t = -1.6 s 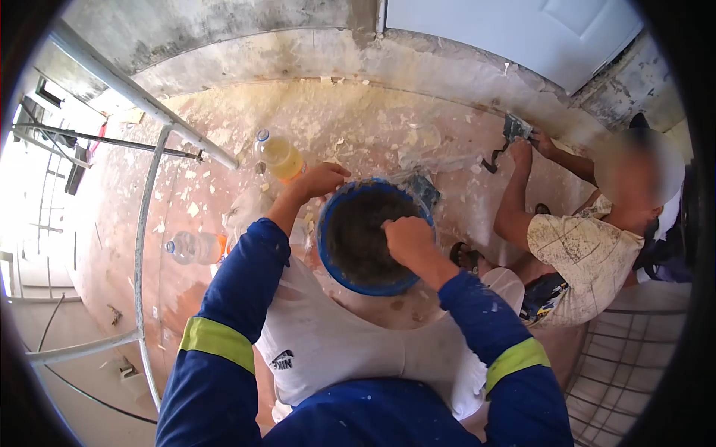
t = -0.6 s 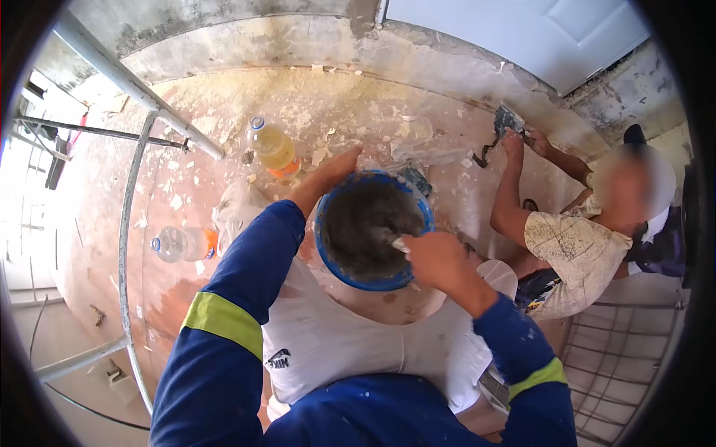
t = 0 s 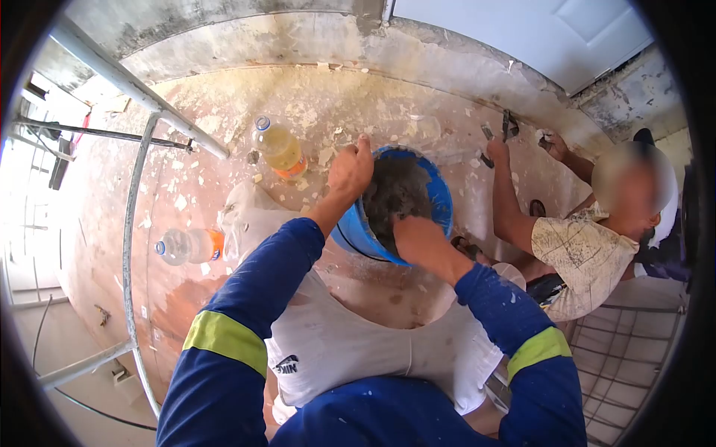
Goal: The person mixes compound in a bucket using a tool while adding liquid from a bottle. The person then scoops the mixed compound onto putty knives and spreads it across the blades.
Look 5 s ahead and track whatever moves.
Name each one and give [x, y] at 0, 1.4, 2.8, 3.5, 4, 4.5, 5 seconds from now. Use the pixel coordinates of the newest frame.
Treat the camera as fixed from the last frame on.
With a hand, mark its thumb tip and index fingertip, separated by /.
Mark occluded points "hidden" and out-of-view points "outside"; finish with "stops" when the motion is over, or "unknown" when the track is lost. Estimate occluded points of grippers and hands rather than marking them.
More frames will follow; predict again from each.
blue bucket of compound: [394, 206] [391, 227] [391, 220] [387, 221] [397, 199] [402, 185] [392, 227]
white-handled mixing tool: [397, 220] [422, 212] [396, 243] hidden hidden hidden hidden
left hand: [364, 135]/[359, 156] [359, 151]/[356, 172] [358, 149]/[351, 170] [359, 145]/[350, 165] [369, 152]/[357, 170] [365, 163]/[359, 153] [368, 151]/[360, 168]
right hand: [401, 235]/[400, 223] [428, 225]/[431, 217] [404, 252]/[402, 242] [412, 228]/[411, 223] [398, 238]/[397, 232] [397, 247]/[393, 238] [424, 255]/[427, 253]

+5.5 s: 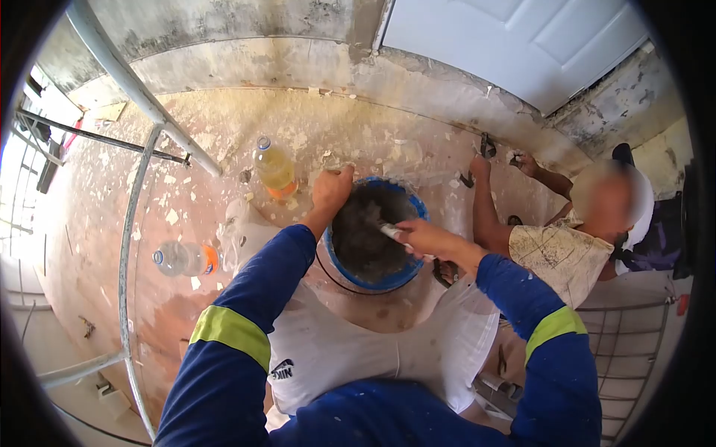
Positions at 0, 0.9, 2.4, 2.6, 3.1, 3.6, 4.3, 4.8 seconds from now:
white-handled mixing tool: [392, 231] [398, 267] [414, 250] stops
wide blue steel putty knife: hidden hidden [422, 204] [422, 204] [405, 205] [435, 156] [448, 131] [402, 126]
left hand: [350, 167]/[344, 180] [354, 179]/[348, 191] [348, 105]/[368, 100] [353, 119]/[356, 113] [376, 176]/[371, 166] [415, 183]/[410, 177] [434, 168]/[431, 167] [364, 136]/[370, 135]
right hand: [397, 237]/[395, 236] [404, 273]/[402, 270] [454, 203]/[453, 195] [453, 186]/[452, 184] [420, 207]/[423, 201] [439, 167]/[436, 167] [454, 160]/[444, 155] [462, 153]/[463, 159]

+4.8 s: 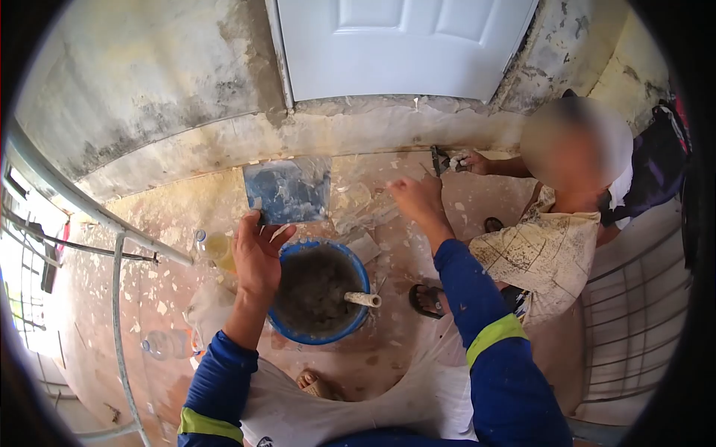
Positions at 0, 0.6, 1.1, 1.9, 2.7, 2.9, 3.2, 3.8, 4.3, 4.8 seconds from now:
wide blue steel putty knife: [288, 191] [285, 224] [298, 218] [271, 191] [264, 173] [273, 181] [319, 207] [290, 207] [287, 253] [273, 244]
plaster-streaked blue putty knife: hidden [392, 151] [392, 151] [311, 146] [273, 205] [283, 205] [335, 217] [297, 242] [346, 231] [306, 256]
left hand: [250, 216]/[258, 212] [250, 212]/[273, 204] [270, 212]/[283, 202] [247, 203]/[251, 192] [241, 207]/[253, 196] [256, 215]/[263, 200] [282, 247]/[297, 224] [261, 242]/[280, 220] [263, 247]/[257, 260] [263, 232]/[256, 250]
right hand: [388, 183]/[395, 188] [426, 189]/[430, 194] [397, 177]/[391, 186] [353, 151]/[355, 153] [338, 223]/[335, 215] [339, 219]/[335, 212] [356, 213]/[352, 208] [380, 215]/[370, 197] [379, 209]/[366, 193] [356, 236]/[342, 213]

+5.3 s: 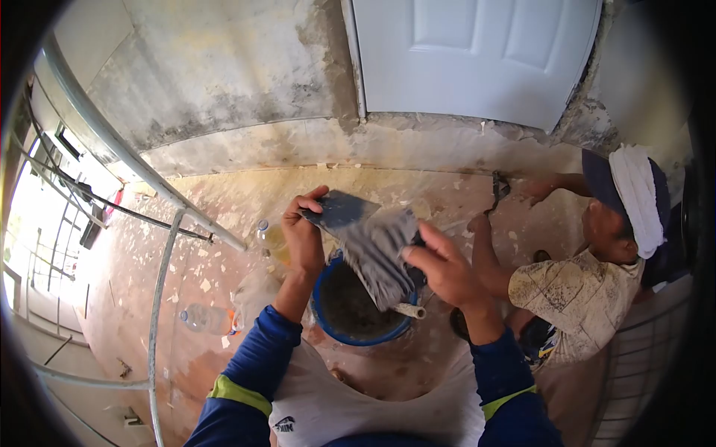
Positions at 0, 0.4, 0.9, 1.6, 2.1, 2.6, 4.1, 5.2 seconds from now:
wide blue steel putty knife: [339, 213] [357, 210] [370, 200] [364, 200] [366, 206] [356, 209] [332, 193] [423, 271]
plaster-streaked blue putty knife: [383, 256] [449, 175] [425, 189] [407, 210] [438, 196] [409, 217] [411, 216] [445, 218]
left hand: [317, 206]/[317, 210] [333, 212]/[339, 205] [345, 208]/[351, 199] [342, 204]/[349, 198] [341, 208]/[345, 202] [335, 214]/[338, 206] [310, 205]/[307, 206] [400, 270]/[401, 262]
right hand: [406, 247]/[395, 229] [463, 191]/[457, 169] [427, 219]/[424, 204] [431, 241]/[415, 213] [448, 215]/[434, 208] [419, 243]/[417, 238] [421, 234]/[420, 239] [451, 231]/[427, 227]

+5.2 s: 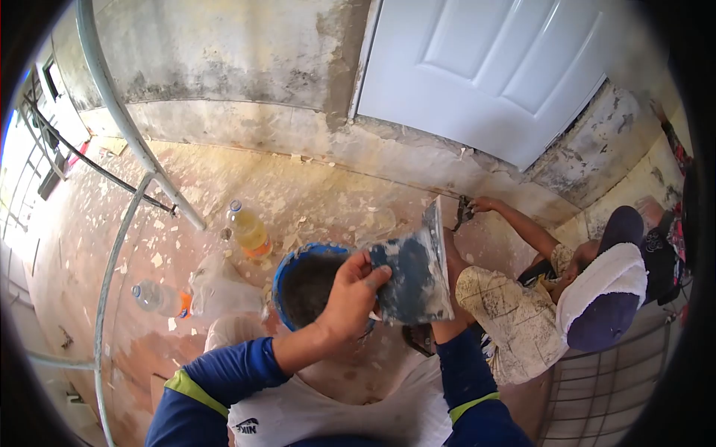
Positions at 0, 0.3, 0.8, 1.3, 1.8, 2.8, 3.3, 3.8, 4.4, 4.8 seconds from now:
wide blue steel putty knife: [411, 276] [355, 196] [405, 245] [371, 232] [368, 220] [314, 177] [271, 168] stops
plaster-streaked blue putty knife: [434, 229] [411, 238] [443, 222] [472, 223] [413, 238] [346, 277] [328, 273] [333, 261] [334, 249] [286, 275]
left hand: [389, 272]/[390, 264] [330, 203]/[327, 197] [360, 262]/[388, 257] [348, 226]/[355, 222] [345, 217]/[353, 213] [286, 183]/[295, 172] [245, 175]/[253, 166] stops
right hand: [437, 242]/[417, 235] [426, 247]/[425, 222] [445, 247]/[437, 230] [483, 248]/[487, 228] [428, 264]/[430, 246] [358, 276]/[363, 276] [332, 283]/[337, 279] [321, 272]/[331, 260] [333, 266]/[334, 249] [301, 286]/[289, 272]

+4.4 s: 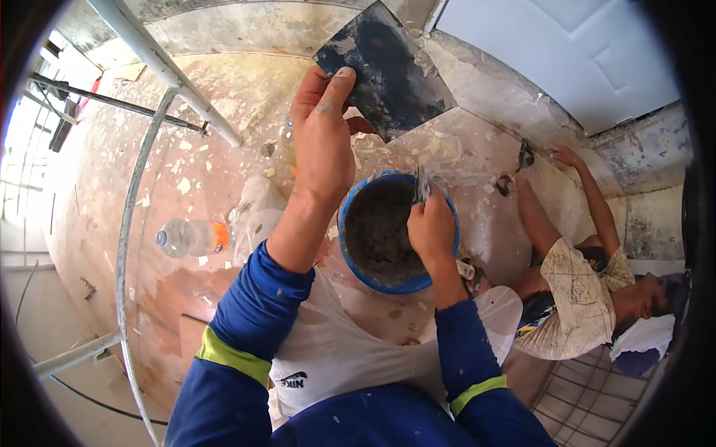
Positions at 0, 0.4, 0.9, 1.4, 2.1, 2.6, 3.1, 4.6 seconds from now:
wide blue steel putty knife: [385, 72] [390, 77] [395, 90] [425, 93] [396, 94] [403, 98] [387, 89] [398, 100]
plaster-streaked blue putty knife: [422, 184] [363, 213] [517, 180] [490, 179] hidden hidden [411, 231] hidden
left hand: [347, 73]/[358, 64] [352, 77]/[361, 65] [356, 82]/[365, 71] [375, 83]/[389, 72] [351, 86]/[360, 86] [358, 89]/[374, 84] [343, 84]/[355, 76] [345, 89]/[358, 80]
right hand: [419, 205]/[421, 184] [381, 229]/[366, 209] [519, 208]/[505, 189] [495, 195]/[487, 160] [383, 230]/[385, 221] [376, 224]/[370, 213] [420, 226]/[417, 208] [378, 229]/[378, 223]

